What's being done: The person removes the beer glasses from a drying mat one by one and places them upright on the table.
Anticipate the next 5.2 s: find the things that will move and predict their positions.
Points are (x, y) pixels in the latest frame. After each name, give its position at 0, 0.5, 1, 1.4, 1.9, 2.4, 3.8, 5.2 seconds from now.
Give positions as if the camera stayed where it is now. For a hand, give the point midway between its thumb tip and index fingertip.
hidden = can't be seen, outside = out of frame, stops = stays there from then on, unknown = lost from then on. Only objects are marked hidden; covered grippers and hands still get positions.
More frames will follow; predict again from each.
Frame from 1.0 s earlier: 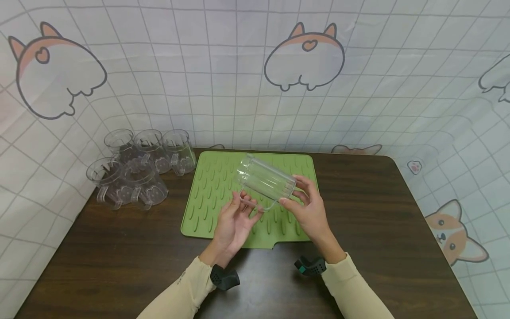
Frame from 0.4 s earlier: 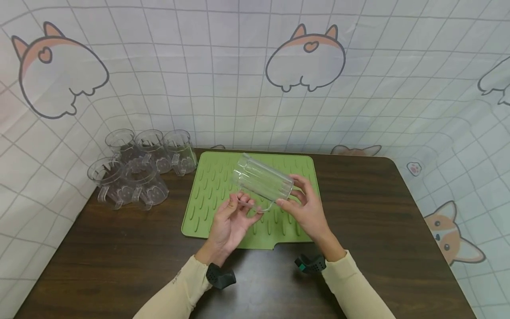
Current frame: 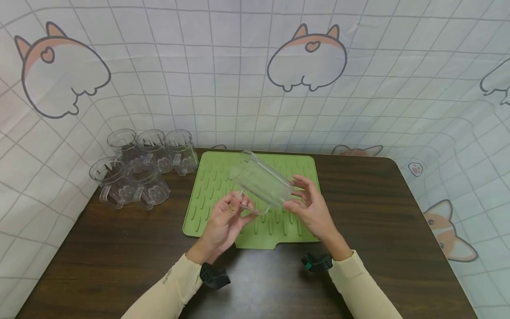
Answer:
clear glass beer mug with handle: (261, 183) (246, 180) (225, 175) (211, 175) (191, 174) (180, 178) (176, 180) (174, 182)
left hand: (239, 199) (236, 198) (221, 197) (207, 195) (187, 193) (179, 195) (170, 196) (169, 197)
right hand: (287, 187) (302, 183) (311, 183) (310, 193) (308, 204) (307, 211) unknown

